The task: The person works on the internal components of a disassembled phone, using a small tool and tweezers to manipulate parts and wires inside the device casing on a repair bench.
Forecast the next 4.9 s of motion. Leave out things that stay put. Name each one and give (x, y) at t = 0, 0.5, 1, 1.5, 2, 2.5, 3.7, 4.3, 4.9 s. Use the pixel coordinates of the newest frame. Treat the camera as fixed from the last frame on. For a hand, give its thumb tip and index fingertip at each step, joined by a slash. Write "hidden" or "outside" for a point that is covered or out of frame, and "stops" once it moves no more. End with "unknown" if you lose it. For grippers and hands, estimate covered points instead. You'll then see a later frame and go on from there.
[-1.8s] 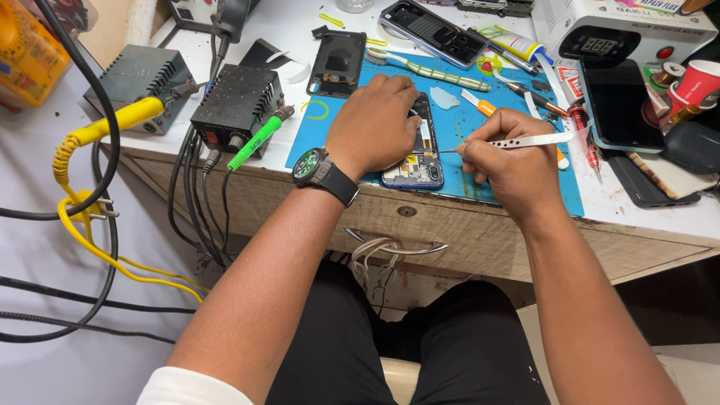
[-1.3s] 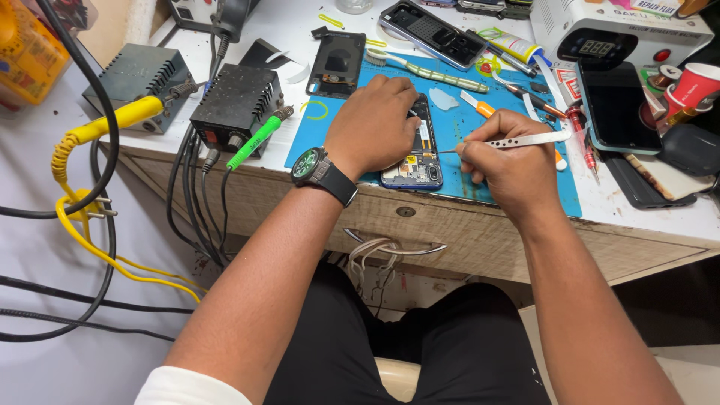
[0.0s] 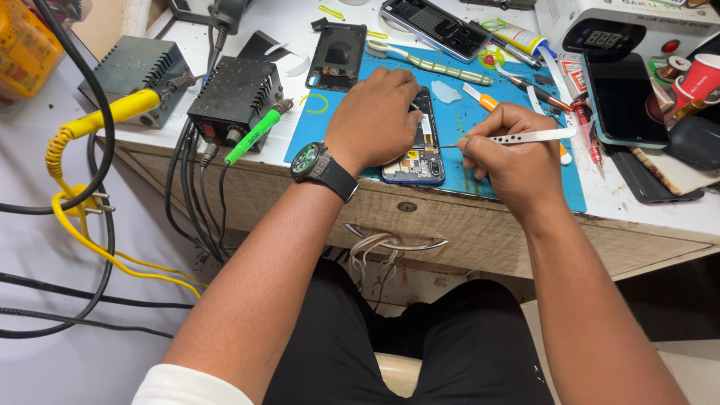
right hand: (466, 139)/(472, 141) (467, 137)/(471, 140) (468, 138)/(472, 141) (459, 135)/(467, 139) (466, 141)/(472, 143) (465, 141)/(471, 144) (465, 144)/(472, 144) (459, 144)/(467, 144) (471, 128)/(464, 124)

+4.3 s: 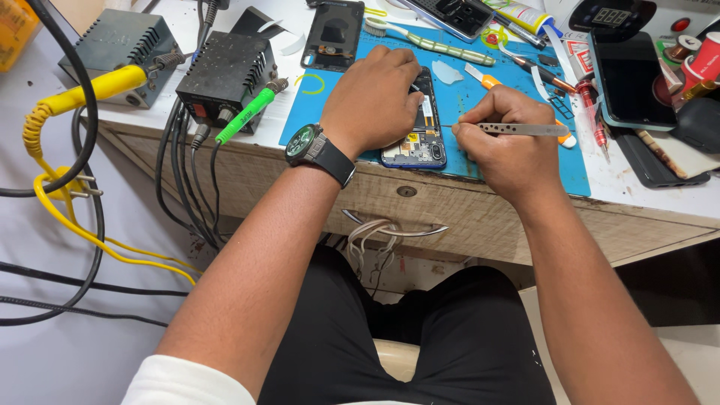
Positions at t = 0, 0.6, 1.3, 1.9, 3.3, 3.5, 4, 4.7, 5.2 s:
perforated metal tweezers: (506, 128) (517, 111) (516, 120) (506, 116) (512, 124) (502, 117) (511, 117) (492, 118) (502, 115)
right hand: (461, 127)/(469, 127) (474, 110)/(466, 106) (478, 120)/(483, 122) (468, 110)/(476, 116) (474, 118)/(478, 125) (466, 110)/(474, 114) (470, 106)/(477, 109) (455, 108)/(461, 114) (461, 109)/(467, 115)

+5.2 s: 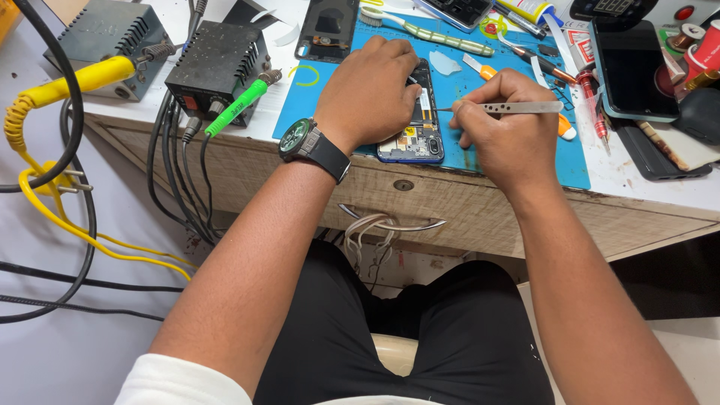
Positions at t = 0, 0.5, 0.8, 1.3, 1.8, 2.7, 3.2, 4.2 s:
perforated metal tweezers: (502, 108) (502, 110) (499, 109) (505, 109) (496, 107) (493, 105) (498, 104) outside
left hand: (416, 90)/(414, 64) (415, 91)/(412, 65) (416, 91)/(413, 65) (416, 90)/(413, 65) (417, 91)/(414, 63) (417, 89)/(414, 65) (417, 88)/(414, 63) (427, 104)/(434, 99)
right hand: (460, 101)/(467, 108) (461, 101)/(468, 107) (458, 101)/(465, 107) (463, 102)/(469, 108) (455, 99)/(461, 104) (452, 98)/(458, 101) (454, 99)/(461, 104) outside

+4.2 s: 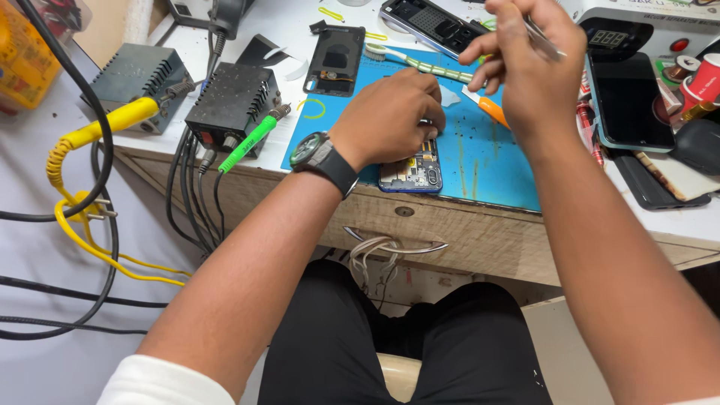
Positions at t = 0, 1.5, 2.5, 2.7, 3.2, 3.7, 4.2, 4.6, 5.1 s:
perforated metal tweezers: (538, 37) (463, 75) (500, 141) (507, 136) (517, 131) (499, 140) stops
left hand: (430, 134)/(437, 129) (412, 95)/(407, 80) (418, 103)/(411, 87) stops
right hand: (502, 14)/(490, 16) (446, 66)/(451, 92) (471, 137)/(457, 129) (477, 138)/(463, 137) (467, 127)/(461, 128) (459, 133)/(469, 134) (456, 135)/(462, 135) stops

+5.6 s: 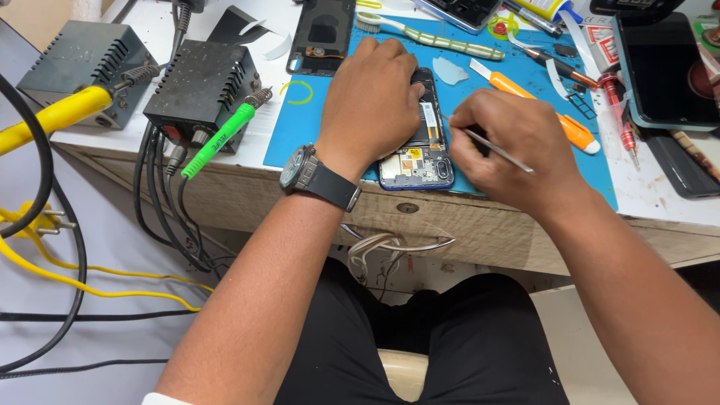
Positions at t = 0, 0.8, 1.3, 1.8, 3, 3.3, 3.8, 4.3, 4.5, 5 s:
perforated metal tweezers: (489, 145) (511, 136) (501, 140) (513, 132) (516, 130) (525, 127) (515, 125) stops
right hand: (451, 132)/(462, 124) (465, 129)/(471, 128) (459, 128)/(468, 125) (462, 129)/(469, 126) (467, 132)/(472, 130) (469, 129)/(471, 127) (463, 123)/(470, 120) stops

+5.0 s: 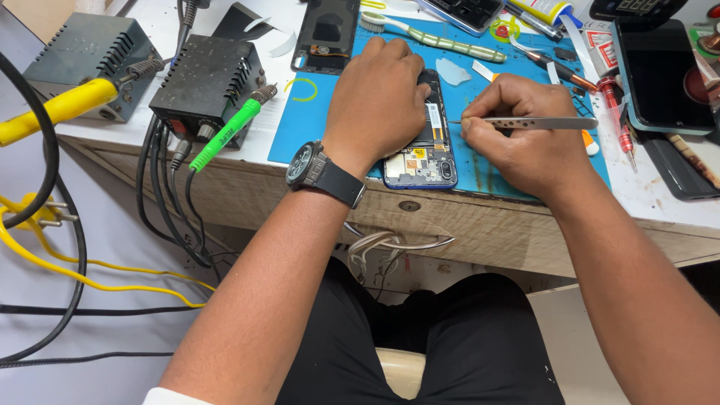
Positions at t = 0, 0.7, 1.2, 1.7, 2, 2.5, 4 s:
perforated metal tweezers: (523, 123) (524, 120) (527, 115) (529, 110) (533, 107) (529, 106) (529, 99)
right hand: (468, 124)/(471, 122) (469, 122)/(471, 118) (469, 120)/(472, 119) (470, 116)/(472, 116) (469, 111)/(473, 111) (471, 110)/(473, 110) (474, 98)/(465, 100)

